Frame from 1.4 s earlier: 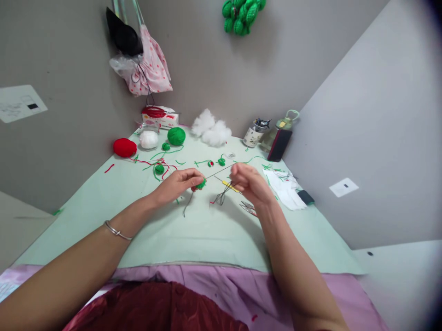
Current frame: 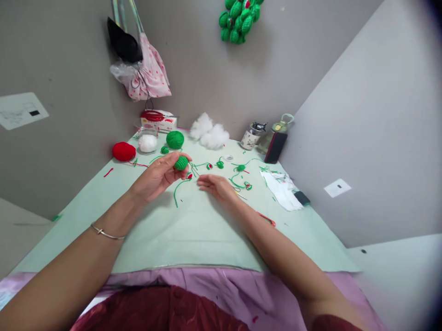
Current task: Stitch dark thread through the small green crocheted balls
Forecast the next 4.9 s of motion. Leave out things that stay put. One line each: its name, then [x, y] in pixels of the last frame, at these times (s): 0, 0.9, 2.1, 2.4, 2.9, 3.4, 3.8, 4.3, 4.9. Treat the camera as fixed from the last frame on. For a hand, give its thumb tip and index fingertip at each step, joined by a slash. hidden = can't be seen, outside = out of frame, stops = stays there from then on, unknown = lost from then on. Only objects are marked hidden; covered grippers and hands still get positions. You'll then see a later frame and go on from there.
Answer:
small green crocheted ball: [181, 164] [195, 176] [159, 145] [206, 182] [205, 185] [212, 194] [212, 187] [216, 193] [211, 187]
dark thread with needle: [195, 172] [225, 193] [233, 189] [232, 191] [228, 196] [228, 200] [231, 197] [230, 198] [229, 201]
left hand: [180, 152]/[190, 160] [196, 166]/[203, 177] [155, 136]/[163, 146] [209, 180]/[210, 179] [209, 194]/[211, 183] [216, 200]/[217, 193] [214, 194]/[217, 182] [218, 203]/[221, 188] [214, 194]/[210, 186]
right hand: [204, 177]/[200, 179] [264, 176]/[259, 180] [334, 149]/[318, 144] [226, 162]/[212, 168] [236, 183]/[227, 196] [235, 172]/[226, 184] [243, 168]/[233, 183] [242, 164]/[232, 173] [237, 175]/[223, 189]

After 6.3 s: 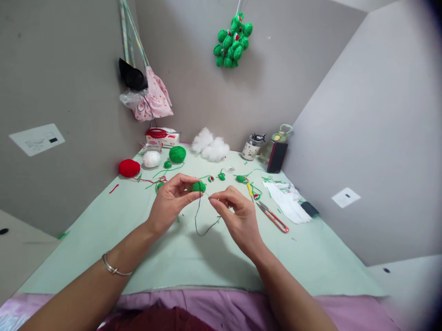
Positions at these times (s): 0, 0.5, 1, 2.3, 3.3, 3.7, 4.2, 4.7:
dark thread with needle: [201, 233] [201, 234] [200, 236] hidden [224, 241] stops

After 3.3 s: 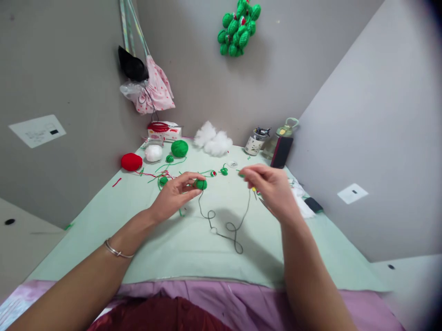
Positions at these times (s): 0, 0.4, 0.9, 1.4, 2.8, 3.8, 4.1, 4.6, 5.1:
small green crocheted ball: [200, 185] [199, 182] [200, 186] [201, 182] [200, 183] [204, 182] [204, 189] [186, 181] [193, 180]
dark thread with needle: [227, 234] [226, 238] [225, 238] [224, 236] [222, 237] [222, 235] [219, 238] [220, 228] [221, 220]
left hand: [202, 190]/[204, 182] [200, 187]/[198, 176] [203, 191]/[201, 183] [200, 183]/[204, 176] [202, 186]/[201, 181] [205, 186]/[203, 180] [209, 194]/[207, 187] [191, 187]/[191, 180] [195, 184]/[197, 177]
right hand: [243, 171]/[239, 177] [199, 197]/[199, 203] [205, 194]/[203, 199] [225, 182]/[219, 174] [210, 193]/[209, 195] [209, 189]/[213, 193] [208, 191]/[208, 193] unknown

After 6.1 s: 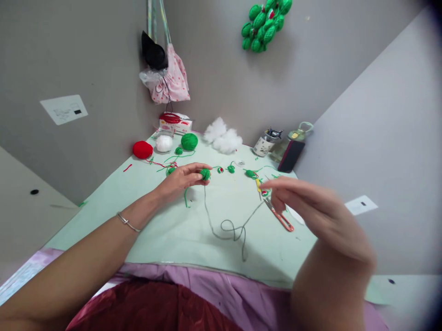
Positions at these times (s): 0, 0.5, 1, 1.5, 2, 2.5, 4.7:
small green crocheted ball: [205, 174] [210, 178] [211, 180] [212, 183] [212, 184] [212, 182] [197, 164]
dark thread with needle: [231, 232] [222, 230] [222, 231] [222, 229] [222, 229] [222, 229] hidden
left hand: [205, 176]/[211, 170] [210, 178]/[213, 175] [211, 182]/[213, 177] [212, 186]/[213, 180] [213, 188]/[213, 181] [212, 186]/[212, 179] [200, 170]/[193, 161]
right hand: [279, 194]/[258, 189] [231, 184]/[225, 185] [228, 185]/[222, 192] [223, 189]/[217, 189] stops

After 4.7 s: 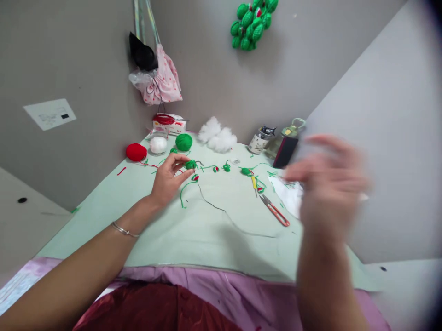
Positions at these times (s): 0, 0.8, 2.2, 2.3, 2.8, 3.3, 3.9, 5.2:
small green crocheted ball: [191, 165] [197, 169] [218, 180] [216, 182] [212, 184] [203, 174] [199, 164] [210, 178]
dark thread with needle: hidden [192, 215] [214, 221] [214, 222] [211, 221] [213, 220] stops
left hand: [194, 171]/[187, 162] [202, 174]/[192, 167] [183, 152]/[179, 156] [187, 159]/[186, 158] [209, 189]/[215, 179] [203, 181]/[204, 171] [200, 167]/[198, 160] [212, 185]/[209, 175]

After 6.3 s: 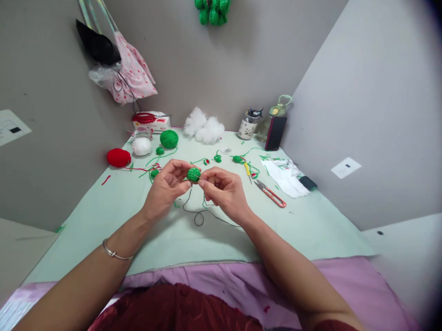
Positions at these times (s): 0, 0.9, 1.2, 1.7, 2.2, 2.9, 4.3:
small green crocheted ball: [193, 175] [199, 179] [202, 175] [204, 180] [197, 186] [209, 169] [122, 150]
dark thread with needle: [200, 213] [200, 213] [199, 213] [200, 213] [194, 201] [197, 202] hidden
left hand: [196, 182]/[190, 170] [198, 184]/[195, 174] [194, 176]/[190, 176] [186, 173]/[184, 180] [170, 162]/[168, 167] [184, 195]/[182, 203] [128, 144]/[121, 149]
right hand: [198, 181]/[201, 184] [203, 172]/[200, 179] [204, 171]/[201, 173] [204, 170]/[206, 183] [196, 179]/[206, 189] [208, 162]/[207, 171] unknown

